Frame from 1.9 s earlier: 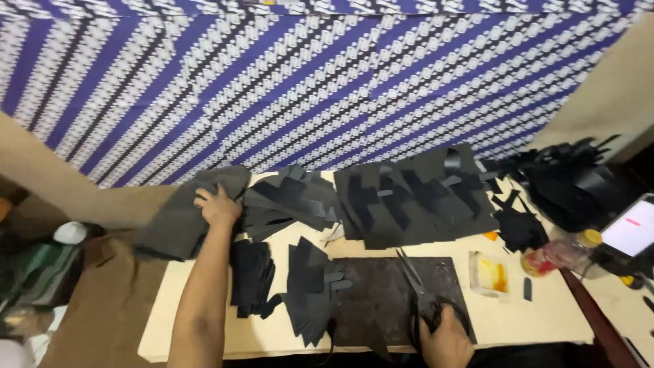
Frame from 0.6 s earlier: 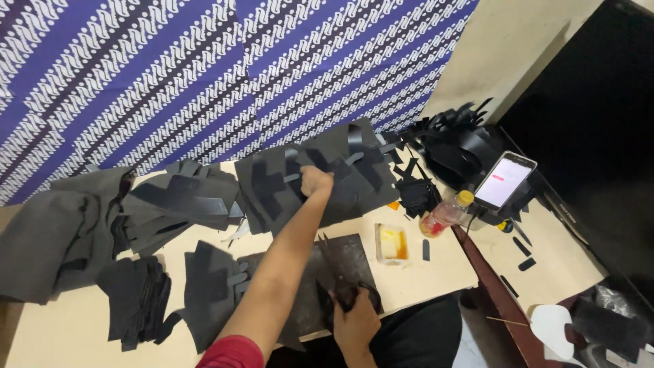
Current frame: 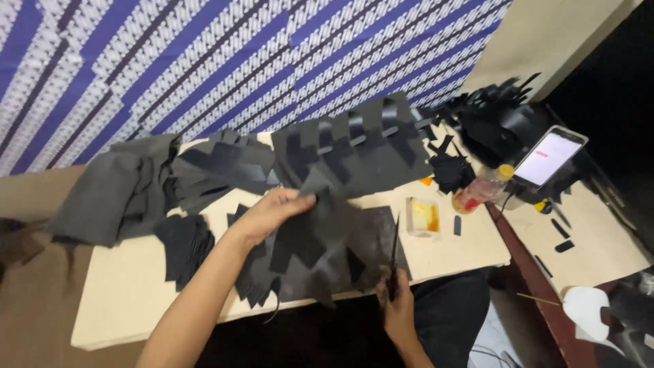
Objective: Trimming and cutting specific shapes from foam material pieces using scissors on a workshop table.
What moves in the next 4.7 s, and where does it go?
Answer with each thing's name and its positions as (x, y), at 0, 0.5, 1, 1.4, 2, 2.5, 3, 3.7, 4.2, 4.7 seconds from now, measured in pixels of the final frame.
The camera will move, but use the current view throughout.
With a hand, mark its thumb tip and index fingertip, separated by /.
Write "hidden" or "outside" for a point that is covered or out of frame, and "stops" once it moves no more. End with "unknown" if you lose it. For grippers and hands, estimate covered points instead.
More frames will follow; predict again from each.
large black scissors: (393, 268) (363, 345) (361, 349) (358, 349) (358, 354) (359, 349) (363, 345) (412, 320) (431, 286) (358, 323)
foam piece with glossy black panel: (315, 233) (316, 285) (323, 312) (315, 310) (320, 313) (321, 320) (326, 338) (322, 301) (315, 295) (275, 260)
left hand: (313, 199)/(315, 215) (318, 256)/(313, 257) (323, 280)/(307, 291) (328, 277)/(291, 283) (329, 282)/(318, 293) (331, 287)/(314, 295) (346, 310)/(320, 314) (299, 246)/(287, 243) (224, 275)/(280, 246) (311, 268)/(306, 255)
right hand: (381, 281)/(382, 267) (363, 364)/(343, 333) outside/(342, 332) outside/(342, 352) (356, 357)/(340, 360) outside (362, 362)/(353, 329) (408, 347)/(383, 345) (366, 294)/(392, 290) (358, 362)/(339, 333)

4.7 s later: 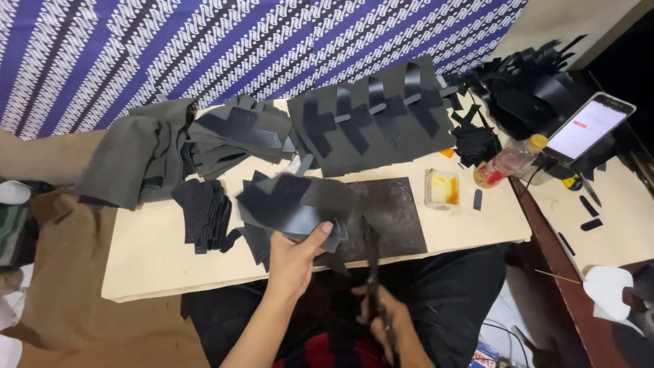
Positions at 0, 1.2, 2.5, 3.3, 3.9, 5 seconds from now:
large black scissors: (374, 281) (373, 282) (394, 268) (360, 283) (363, 288) (373, 294)
foam piece with glossy black panel: (298, 208) (330, 227) (294, 201) (303, 208) (299, 202) (324, 219)
left hand: (329, 225)/(324, 213) (356, 253)/(348, 250) (320, 229)/(309, 208) (330, 239)/(321, 214) (327, 240)/(314, 211) (343, 259)/(343, 233)
right hand: (374, 316)/(355, 290) (366, 302)/(356, 299) (377, 277)/(370, 284) (383, 326)/(342, 298) (354, 308)/(348, 306) (367, 316)/(349, 271)

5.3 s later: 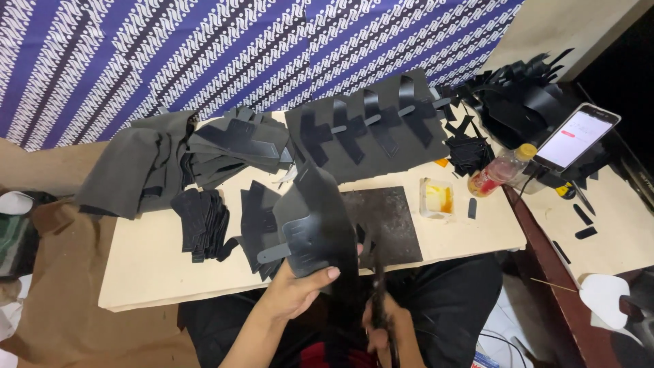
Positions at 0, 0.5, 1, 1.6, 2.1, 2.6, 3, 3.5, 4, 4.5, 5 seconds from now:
large black scissors: (378, 296) (402, 272) (367, 303) (367, 306) (370, 311) (399, 285) (431, 264) (393, 281) (398, 278) (355, 284) (391, 285)
foam piece with glossy black panel: (317, 230) (326, 258) (316, 274) (323, 282) (331, 292) (324, 304) (346, 291) (294, 250) (263, 226) stops
left hand: (340, 274)/(348, 238) (301, 247)/(305, 226) (332, 256)/(342, 216) (339, 264)/(342, 219) (343, 261)/(336, 230) (345, 270)/(358, 266) (315, 251)/(354, 255) (284, 234)/(275, 221) (329, 247)/(315, 211) (343, 312)/(347, 306) (320, 142)/(300, 147)
right hand: (376, 327)/(366, 319) (362, 309)/(378, 295) (385, 348)/(349, 309) (364, 326)/(353, 299) (363, 323)/(357, 291) (389, 313)/(382, 303) (378, 284)/(400, 266) (336, 302)/(357, 285) (371, 268)/(387, 252) (358, 299)/(368, 284) (377, 299)/(388, 295)

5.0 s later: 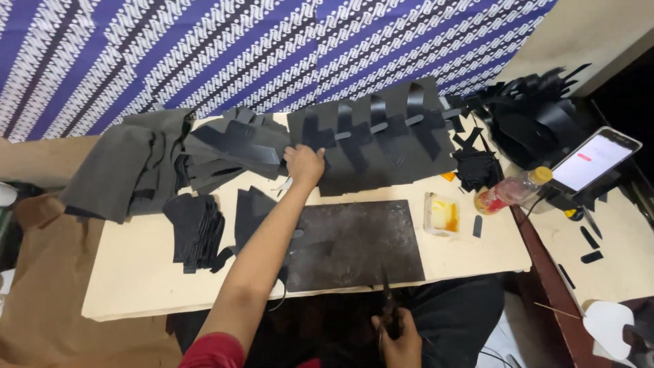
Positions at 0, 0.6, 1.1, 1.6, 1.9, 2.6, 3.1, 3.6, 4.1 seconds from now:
large black scissors: (389, 307) (382, 307) (391, 307) (410, 302) (440, 315) (406, 235) (390, 181) (406, 145) (375, 268)
grey foam sheet with several black panels: (374, 136) (380, 135) (385, 115) (349, 157) (327, 183) (334, 231) (331, 227) (334, 216) (328, 217)
left hand: (322, 150)/(301, 153) (329, 130)/(315, 138) (357, 74)/(350, 35) unknown
right hand: (374, 321)/(386, 317) (369, 321)/(382, 315) (376, 324)/(389, 322) (394, 316)/(404, 317) (422, 328)/(432, 326) (398, 251)/(416, 245) (396, 198)/(405, 188) (406, 171)/(425, 157) (367, 275)/(362, 281)

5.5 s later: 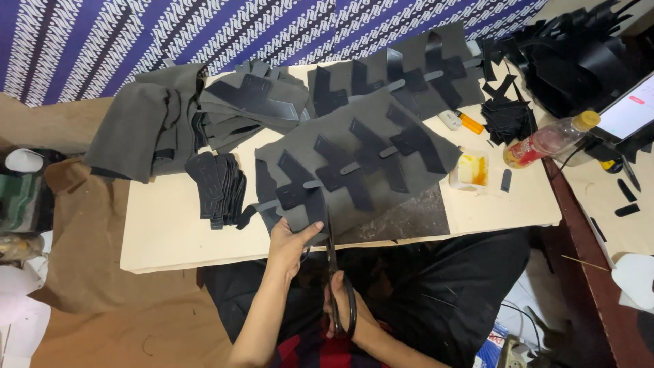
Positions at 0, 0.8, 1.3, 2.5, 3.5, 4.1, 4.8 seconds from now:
large black scissors: (334, 271) (333, 254) (334, 257) (340, 231) (321, 186) (308, 175) (382, 156)
grey foam sheet with several black panels: (356, 169) (354, 165) (357, 166) (356, 165) (356, 165) (356, 155) (365, 150)
left hand: (320, 223)/(310, 212) (310, 206)/(305, 199) (306, 204)/(301, 199) (298, 201)/(291, 203) (296, 204)/(304, 201) (291, 209)/(298, 201) (250, 242)/(270, 229)
right hand: (338, 269)/(324, 301) (344, 246)/(324, 282) (352, 247)/(323, 281) (350, 217)/(344, 257) (328, 186)/(340, 223) (312, 178)/(324, 207) (337, 200)/(352, 188)

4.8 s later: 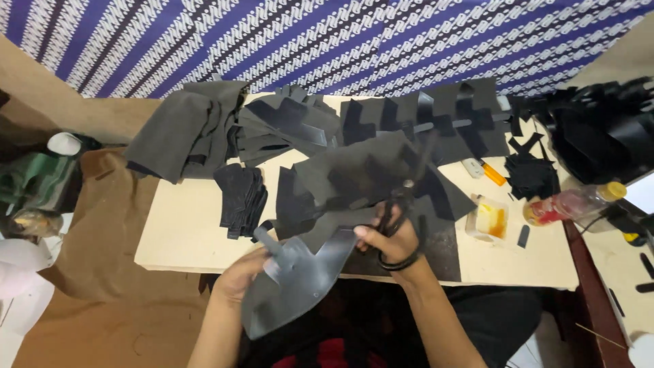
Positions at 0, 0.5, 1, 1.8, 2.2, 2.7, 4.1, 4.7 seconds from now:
large black scissors: (407, 194) (435, 264) (385, 308) (387, 297) (430, 287) (405, 305) (383, 316) (428, 309)
foam piece with glossy black panel: (298, 274) (338, 225) (337, 232) (348, 233) (345, 235) (343, 256) (364, 307) (382, 310)
left hand: (266, 257)/(286, 247) (340, 223)/(339, 218) (364, 245)/(350, 220) (378, 260)/(370, 236) (383, 287)/(369, 245) (336, 231)/(347, 221) (377, 292)/(346, 293) (377, 282)/(391, 265)
right hand: (356, 231)/(372, 221) (389, 280)/(398, 266) (401, 352)/(357, 293) (367, 319)/(368, 292) (414, 322)/(398, 301) (373, 332)/(381, 315) (373, 347)/(368, 312) (392, 365)/(389, 297)

